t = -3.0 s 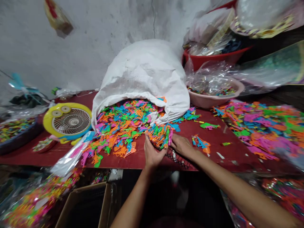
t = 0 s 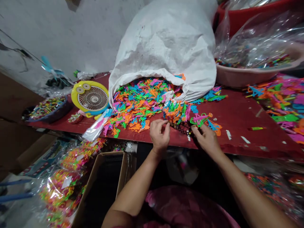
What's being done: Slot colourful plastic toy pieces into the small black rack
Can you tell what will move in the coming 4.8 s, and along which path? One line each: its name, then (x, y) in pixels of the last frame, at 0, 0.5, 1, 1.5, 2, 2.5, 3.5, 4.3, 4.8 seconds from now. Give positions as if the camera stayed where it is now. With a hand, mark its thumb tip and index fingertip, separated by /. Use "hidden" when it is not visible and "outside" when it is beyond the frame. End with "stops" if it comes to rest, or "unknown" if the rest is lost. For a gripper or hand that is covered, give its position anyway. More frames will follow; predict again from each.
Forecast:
small black rack: (183, 127) (182, 128) (183, 128) (183, 127) (182, 128) (185, 129) (184, 129) (179, 123) (175, 121)
green and pink toy gun: (199, 119) (200, 119) (200, 119) (200, 119) (200, 119) (193, 119) (199, 121) (185, 117) (185, 116)
left hand: (170, 123)/(169, 120) (176, 125)/(174, 126) (172, 122)/(166, 116) (178, 118)/(178, 113) (182, 120)/(179, 116) (188, 120)/(181, 116) (182, 114)/(180, 115) (162, 112)/(163, 107) (168, 125)/(164, 120)
right hand: (192, 127)/(194, 132) (193, 127)/(195, 132) (193, 128)/(195, 133) (193, 128)/(198, 134) (193, 128)/(196, 133) (190, 129)/(192, 131) (190, 130)/(197, 138) (180, 127)/(184, 132) (181, 126)/(187, 133)

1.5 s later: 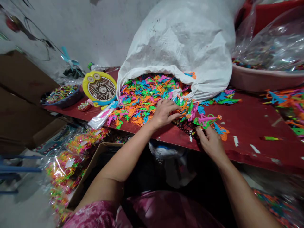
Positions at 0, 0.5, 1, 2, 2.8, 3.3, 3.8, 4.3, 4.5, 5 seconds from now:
small black rack: (186, 125) (185, 126) (187, 127) (186, 127) (183, 121) (179, 119) (183, 123) (186, 122) stops
green and pink toy gun: (206, 120) (206, 120) (199, 118) (204, 120) (191, 115) (190, 114) (196, 116) (192, 113) (191, 113) (193, 111)
left hand: (182, 115)/(182, 111) (185, 118)/(184, 114) (192, 118)/(186, 114) (187, 112)/(184, 113) (166, 107)/(167, 102) (170, 123)/(168, 117) (172, 127)/(169, 129) stops
right hand: (197, 128)/(201, 135) (197, 128)/(200, 134) (194, 129)/(195, 132) (194, 129)/(200, 139) (183, 126)/(186, 132) (184, 124)/(189, 133) (187, 124)/(195, 134) (187, 125)/(191, 131) (187, 125)/(191, 130) (188, 125)/(191, 133)

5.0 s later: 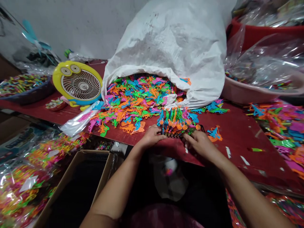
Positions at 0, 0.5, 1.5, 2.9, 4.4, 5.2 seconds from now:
small black rack: (181, 131) (183, 131) (187, 130) (194, 142) (185, 145) (179, 141)
blue toy gun: (217, 110) (217, 110) (217, 110) (228, 124) hidden (226, 131)
left hand: (166, 138)/(162, 138) (166, 138)/(163, 138) (166, 135)/(165, 130) (168, 133)/(170, 128) (170, 138)/(164, 131) (172, 138)/(178, 131)
right hand: (184, 135)/(187, 144) (183, 133)/(182, 136) (187, 143)/(181, 137) (225, 132)/(225, 133) unknown

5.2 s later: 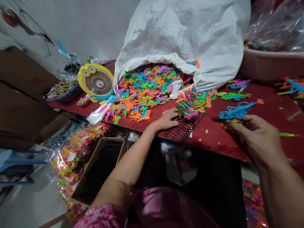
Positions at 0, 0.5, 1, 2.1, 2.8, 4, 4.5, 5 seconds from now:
small black rack: (184, 127) (183, 126) (184, 125) (184, 128) (182, 129) (188, 132) (187, 128) (187, 131)
blue toy gun: (237, 111) (236, 113) (225, 124) (195, 117) (187, 114) hidden hidden (203, 115)
left hand: (177, 124)/(184, 117) (176, 121)/(181, 116) (177, 121)/(182, 116) (178, 121)/(183, 117) (178, 121)/(182, 116) (209, 111)/(203, 114) (207, 111)/(203, 106) (207, 108)/(202, 109)
right hand: (227, 123)/(234, 120) (226, 123)/(231, 121) (214, 132)/(216, 129) (195, 125)/(201, 130) (192, 123)/(197, 126) (199, 120)/(203, 122) (204, 127)/(204, 127) (199, 119)/(200, 122)

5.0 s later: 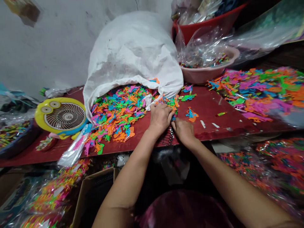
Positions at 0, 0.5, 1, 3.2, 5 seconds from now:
small black rack: (168, 134) (167, 129) (168, 131) hidden (175, 119)
blue toy gun: (174, 118) (170, 109) stops
left hand: (174, 112)/(172, 114) (155, 117)/(155, 117) (166, 136)/(165, 131) unknown
right hand: (173, 122)/(175, 123) (177, 125)/(178, 124) (175, 131)/(173, 124) (204, 120)/(198, 117) (227, 105)/(229, 110)

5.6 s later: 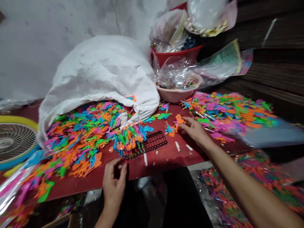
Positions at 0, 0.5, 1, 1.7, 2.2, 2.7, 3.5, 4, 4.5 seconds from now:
small black rack: (146, 145) (146, 145) (146, 145) (146, 145) (141, 148) (139, 146) (138, 148) (136, 149) (151, 138)
magenta toy gun with orange tip: hidden hidden (202, 128) (155, 165) (160, 136) (154, 137) (152, 138) stops
pink and green toy gun: hidden hidden (189, 123) (174, 126) stops
left hand: (126, 164)/(122, 158) (126, 162)/(123, 158) (145, 177)/(147, 170) (157, 161)/(159, 163) (128, 155)/(115, 151) (131, 148)/(111, 141) (137, 151)/(124, 144) (128, 151)/(110, 142) (140, 135)/(141, 125)
right hand: (181, 125)/(181, 122) (212, 122)/(214, 122) (196, 123)/(198, 113) (162, 160)/(153, 158) (156, 143)/(158, 148) (151, 144)/(151, 145) (148, 145)/(149, 145) (150, 145)/(150, 148) (153, 141)/(152, 148)

